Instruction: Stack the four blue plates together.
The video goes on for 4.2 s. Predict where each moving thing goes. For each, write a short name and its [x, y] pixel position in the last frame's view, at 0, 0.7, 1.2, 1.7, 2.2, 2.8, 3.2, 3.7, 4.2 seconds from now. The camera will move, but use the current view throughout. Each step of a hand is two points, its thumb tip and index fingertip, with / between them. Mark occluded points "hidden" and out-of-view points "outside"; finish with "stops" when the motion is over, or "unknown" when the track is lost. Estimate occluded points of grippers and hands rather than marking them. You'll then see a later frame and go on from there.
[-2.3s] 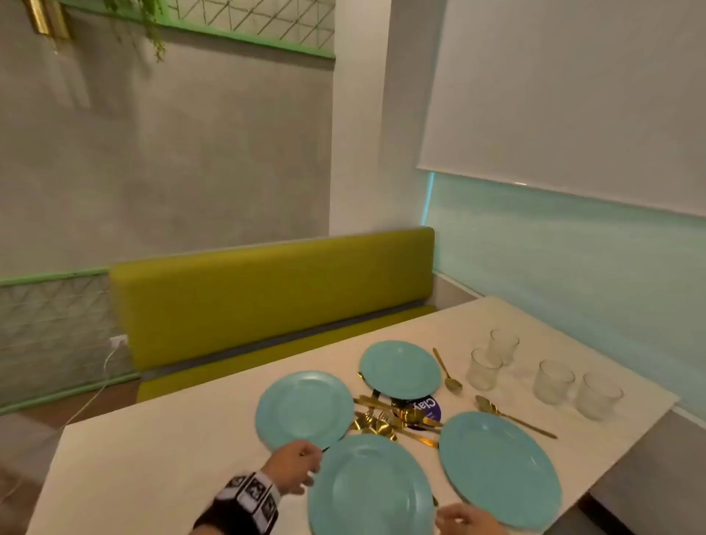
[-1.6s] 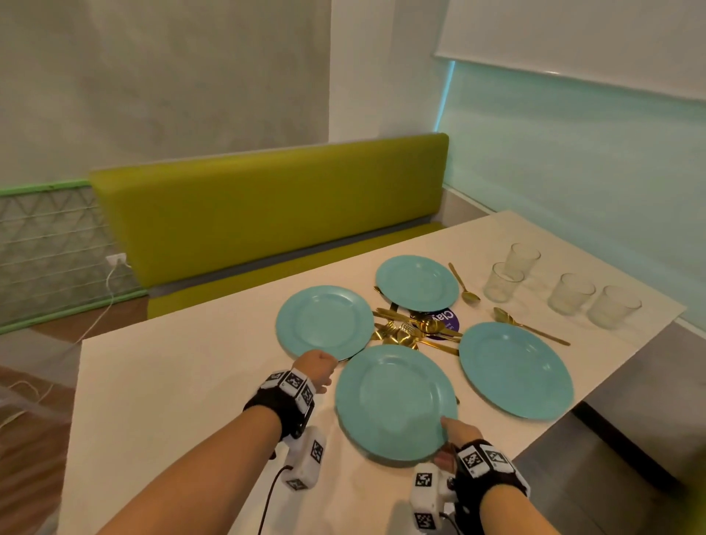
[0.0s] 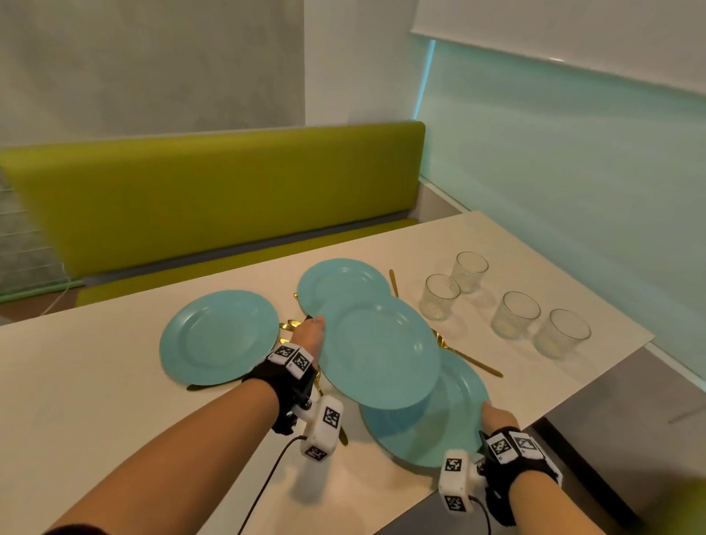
blue plate: [377, 350] [396, 342] [324, 336] [283, 348] [259, 336] [251, 314] [265, 306] [265, 287] [277, 282]
blue plate: [428, 410] [398, 352] hidden hidden hidden hidden hidden hidden hidden
blue plate: [219, 336] [219, 336] [219, 336] [213, 337] [209, 326] [234, 308] hidden hidden hidden
blue plate: [343, 288] [343, 288] [343, 288] [343, 288] [343, 288] [343, 288] [343, 288] [343, 288] [350, 273]
left hand: [324, 315]/[325, 325] [327, 309]/[333, 311] [256, 307]/[258, 305] [176, 361]/[171, 349] [153, 319]/[161, 328] [179, 307]/[174, 306] [194, 281]/[219, 292] [201, 282]/[214, 286] [211, 273]/[230, 283]
right hand: [487, 403]/[491, 421] [457, 348]/[441, 362] [391, 324]/[381, 336] [353, 334]/[351, 346] [323, 317]/[326, 327] [319, 293]/[318, 305] [326, 283]/[325, 297] [365, 306]/[363, 312] [361, 287]/[359, 288]

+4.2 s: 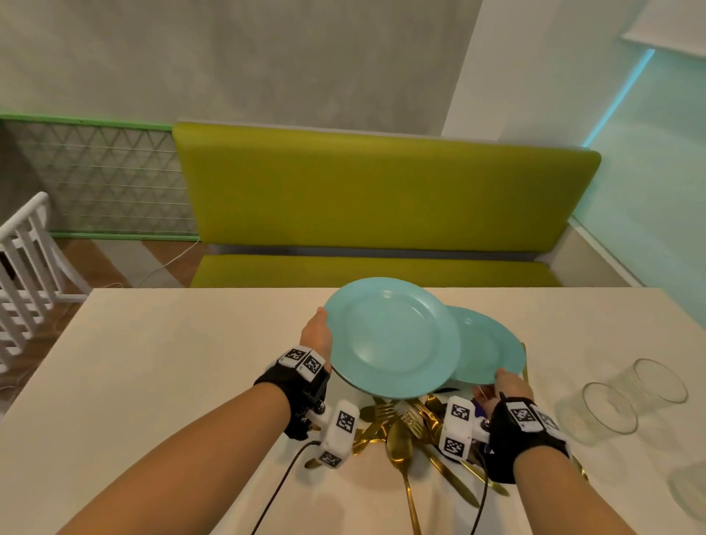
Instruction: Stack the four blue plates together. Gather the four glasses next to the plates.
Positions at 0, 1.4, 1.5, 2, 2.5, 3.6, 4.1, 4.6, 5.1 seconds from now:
blue plate: [392, 336] [254, 413] [244, 419] [219, 400] [187, 359] [180, 338] stops
left hand: [325, 306]/[339, 318] [170, 381]/[168, 389] [161, 386]/[158, 394] [134, 370]/[126, 386] [83, 320]/[93, 344] [91, 299]/[99, 314] [312, 297]/[319, 301] [476, 337]/[480, 337] [480, 336]/[483, 337]
right hand: [491, 370]/[484, 366] [292, 418]/[289, 435] [277, 419]/[274, 441] [241, 398]/[252, 417] [211, 342]/[218, 360] [216, 321]/[234, 343] [400, 413]/[405, 407] [589, 450]/[627, 454] [563, 419]/[621, 421]

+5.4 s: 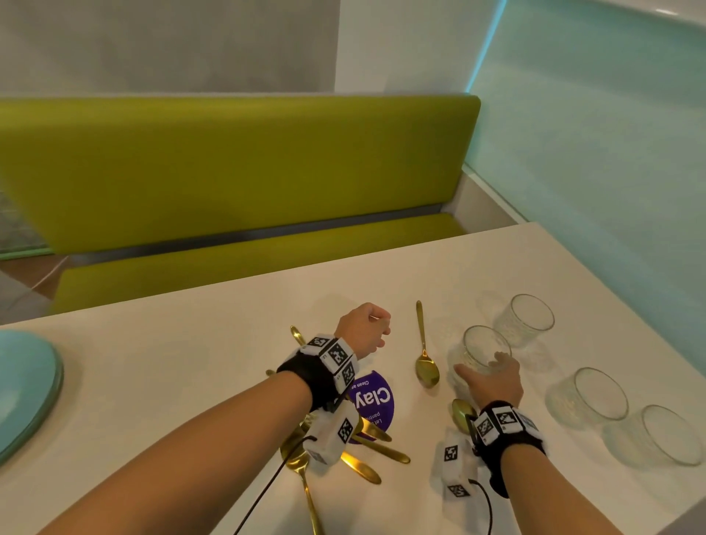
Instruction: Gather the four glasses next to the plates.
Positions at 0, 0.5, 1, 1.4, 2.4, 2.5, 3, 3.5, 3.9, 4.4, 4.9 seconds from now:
clear drinking glass: [482, 353] [445, 319] [407, 292] [392, 285] [151, 448] [92, 482] outside outside outside outside outside
clear drinking glass: [524, 320] [524, 320] [524, 320] [525, 321] [236, 469] [169, 507] outside outside outside outside outside
left hand: [384, 315]/[388, 314] [449, 355]/[431, 304] [421, 322]/[392, 286] [407, 314]/[377, 283] [167, 504]/[145, 432] outside/[87, 470] outside outside outside outside outside
right hand: [456, 366]/[497, 354] [424, 348]/[444, 320] [509, 334]/[565, 341] [503, 326]/[549, 320] [208, 491]/[276, 430] outside/[218, 462] outside/[33, 528] outside outside outside outside/[29, 451]

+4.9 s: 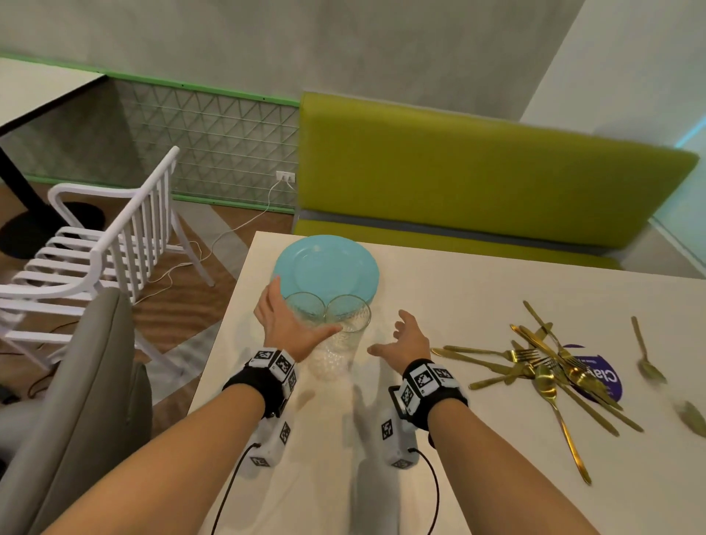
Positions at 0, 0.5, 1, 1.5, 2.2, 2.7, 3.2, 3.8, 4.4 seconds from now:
clear drinking glass: outside outside outside outside outside outside outside [697, 374] [459, 388]
clear drinking glass: outside outside outside outside outside outside outside outside [526, 411]
left hand: [339, 324]/[276, 277] [538, 297]/[531, 271] [701, 347]/[704, 344] [695, 351]/[692, 347] outside outside outside outside/[681, 354] [475, 430]/[446, 373]
right hand: [368, 347]/[401, 312] [601, 397]/[617, 384] outside outside outside outside outside outside [506, 429]/[541, 406]

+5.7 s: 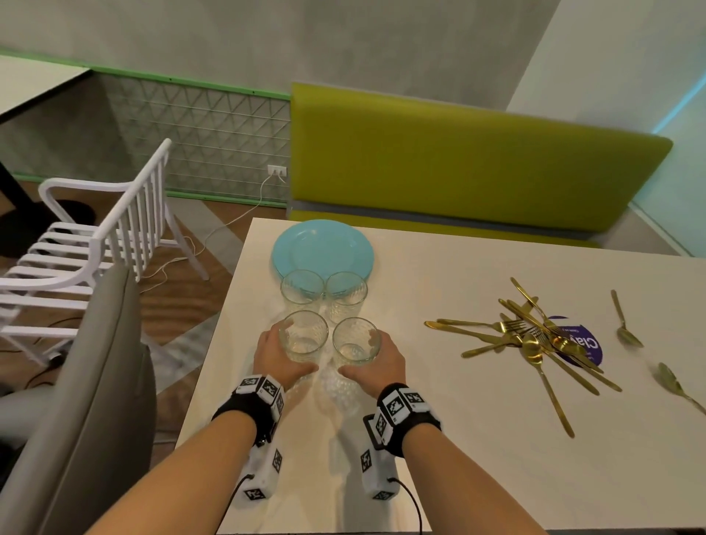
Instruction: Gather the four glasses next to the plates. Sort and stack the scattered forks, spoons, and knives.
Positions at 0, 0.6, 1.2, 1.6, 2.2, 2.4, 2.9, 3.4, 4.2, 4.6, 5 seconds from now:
clear drinking glass: [355, 343] [347, 334] stops
gold fork: [480, 324] [480, 324] [480, 324] [480, 324] [480, 324] [494, 325] [482, 308] [479, 292] [481, 303] [491, 309] [519, 319]
gold fork: [568, 357] [568, 357] [568, 357] [568, 357] [568, 357] [568, 357] [568, 357] [568, 357] [524, 345] [516, 330] [519, 323]
left hand: [316, 368]/[290, 321] [312, 362]/[280, 321] [335, 335]/[270, 289] [420, 279]/[414, 257] [477, 310]/[473, 301] [482, 316]/[477, 314] [477, 307]/[471, 307] [482, 290]/[474, 290] [485, 302]/[481, 307] [501, 308]/[496, 316] [528, 318]/[526, 329]
right hand: [341, 368]/[369, 333] [333, 360]/[362, 323] [354, 359]/[392, 311] [471, 341]/[486, 323] [599, 352]/[599, 348] [588, 351]/[585, 350] [544, 348]/[541, 346] [486, 338]/[495, 356] [496, 353]/[503, 359] [503, 333]/[510, 339] [508, 334]/[515, 339]

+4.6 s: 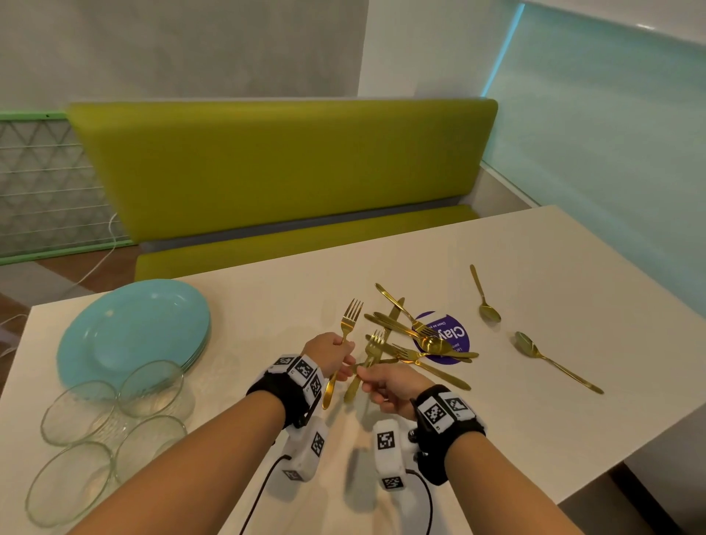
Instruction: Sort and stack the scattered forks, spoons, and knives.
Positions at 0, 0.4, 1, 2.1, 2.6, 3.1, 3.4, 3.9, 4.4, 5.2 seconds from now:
gold fork: [341, 345] [368, 351] [359, 332] [365, 322] [366, 321] [344, 313] [342, 309] [346, 298] [387, 339] [369, 363]
gold fork: [368, 364] [372, 353] [362, 331] [368, 322] [368, 320] [346, 311] [344, 307] [348, 297] [388, 338] [370, 363]
gold fork: [432, 354] [432, 354] [439, 351] [404, 318] [372, 320] [351, 307] [347, 303] [351, 293] [392, 336] [373, 363]
gold fork: [405, 312] [405, 312] [405, 312] [405, 312] [405, 312] [400, 306] [397, 307] [383, 320] [392, 339] [370, 363]
left hand: [353, 340]/[350, 349] [380, 343]/[378, 360] [366, 328]/[367, 330] [372, 318]/[372, 323] [376, 317]/[380, 326] [353, 305]/[356, 310] [349, 303]/[352, 308] [352, 299]/[352, 295] [399, 352]/[401, 351] [377, 365]/[382, 367]
right hand: [357, 371]/[363, 379] [363, 369]/[369, 375] [459, 351]/[458, 351] [402, 334]/[401, 337] [369, 338]/[370, 341] [407, 308]/[410, 315] [406, 313]/[409, 321] [396, 305]/[393, 305] [402, 333]/[395, 331] [417, 397]/[419, 394]

